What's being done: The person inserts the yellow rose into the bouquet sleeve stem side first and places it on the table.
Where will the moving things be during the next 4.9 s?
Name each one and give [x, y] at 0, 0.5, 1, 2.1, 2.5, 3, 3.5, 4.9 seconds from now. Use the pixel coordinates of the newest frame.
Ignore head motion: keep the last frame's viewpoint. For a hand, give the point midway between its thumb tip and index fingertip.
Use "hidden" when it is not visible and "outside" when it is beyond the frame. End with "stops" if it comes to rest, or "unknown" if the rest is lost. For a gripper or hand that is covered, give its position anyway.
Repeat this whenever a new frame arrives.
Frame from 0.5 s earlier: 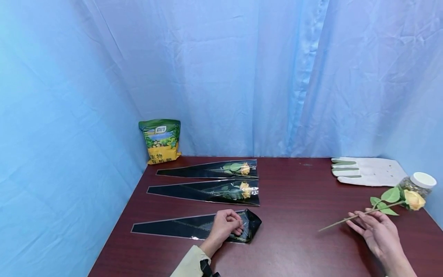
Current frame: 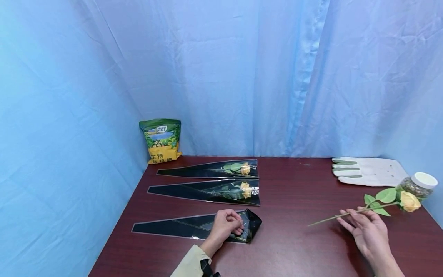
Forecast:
yellow rose: [379, 207] [358, 201] [332, 194] [308, 193] [306, 194] [298, 194] [287, 193] [281, 193]
left hand: [246, 221] [246, 220] [246, 219] [247, 216] [249, 211] [251, 208] [254, 203] [254, 201]
right hand: [355, 209] [337, 203] [316, 198] [291, 197] [287, 198] [281, 198] [272, 197] [279, 193]

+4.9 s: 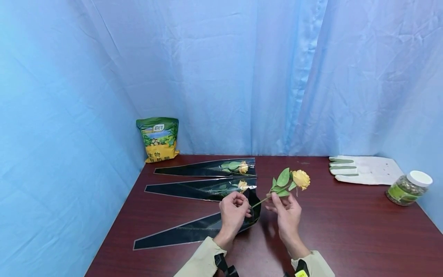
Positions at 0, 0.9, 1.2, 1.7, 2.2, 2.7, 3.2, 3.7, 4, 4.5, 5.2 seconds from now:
yellow rose: [278, 192] [264, 196] [265, 196] [264, 196] [262, 199] [262, 200] [260, 201] [259, 201] [259, 201] [261, 200] [263, 200]
black and clear bouquet sleeve: [199, 229] [199, 229] [198, 228] [198, 229] [199, 229] [200, 228] [200, 228] [200, 227] [201, 227] [204, 221] [208, 220]
left hand: [251, 200] [252, 199] [251, 198] [252, 198] [254, 200] [256, 201] [256, 200] [256, 201] [259, 201] [249, 190] [254, 205]
right hand: [276, 191] [263, 197] [269, 195] [269, 194] [267, 197] [264, 198] [264, 198] [265, 198] [265, 198] [271, 194] [274, 193]

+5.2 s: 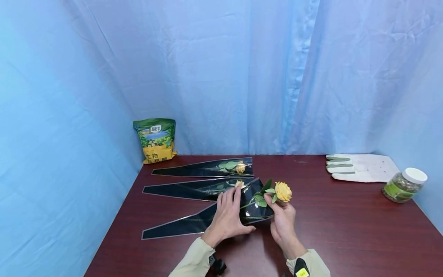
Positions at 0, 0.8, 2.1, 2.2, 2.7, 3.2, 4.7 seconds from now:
yellow rose: [260, 199] [257, 196] [256, 204] [256, 203] [255, 205] stops
right hand: [270, 192] [273, 189] [281, 192] [281, 192] [278, 192] [277, 192] [275, 198]

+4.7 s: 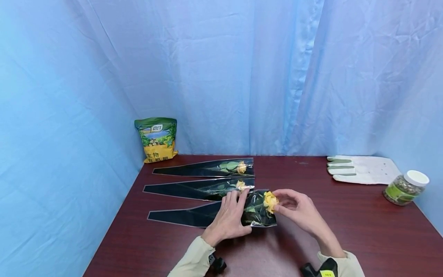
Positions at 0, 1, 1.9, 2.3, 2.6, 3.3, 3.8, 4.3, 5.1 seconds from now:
yellow rose: [254, 207] [252, 205] [248, 205] [249, 205] [250, 206] [246, 206] [244, 205] [244, 206] [239, 207]
black and clear bouquet sleeve: [209, 215] [208, 213] [206, 212] [207, 212] [208, 211] [207, 210] [205, 209] [204, 209] [200, 210]
left hand: [254, 206] [253, 204] [250, 201] [251, 202] [253, 203] [251, 201] [248, 199] [248, 199] [244, 201]
right hand: [276, 199] [273, 202] [268, 201] [268, 202] [268, 202] [264, 201] [258, 204] [254, 210] [254, 216]

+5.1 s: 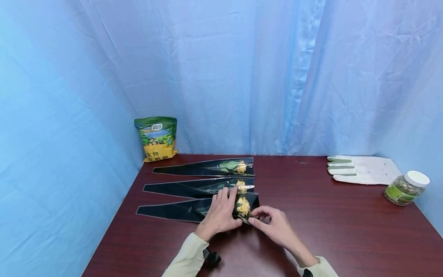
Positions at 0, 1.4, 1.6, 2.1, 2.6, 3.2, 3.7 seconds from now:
yellow rose: [239, 207] [235, 213] [235, 214] [234, 214] [235, 215] [233, 216] hidden
black and clear bouquet sleeve: [199, 210] [194, 213] [194, 213] [193, 214] [191, 218] [190, 217] hidden
left hand: [244, 201] [238, 208] [238, 208] [237, 210] [237, 213] [237, 215] unknown

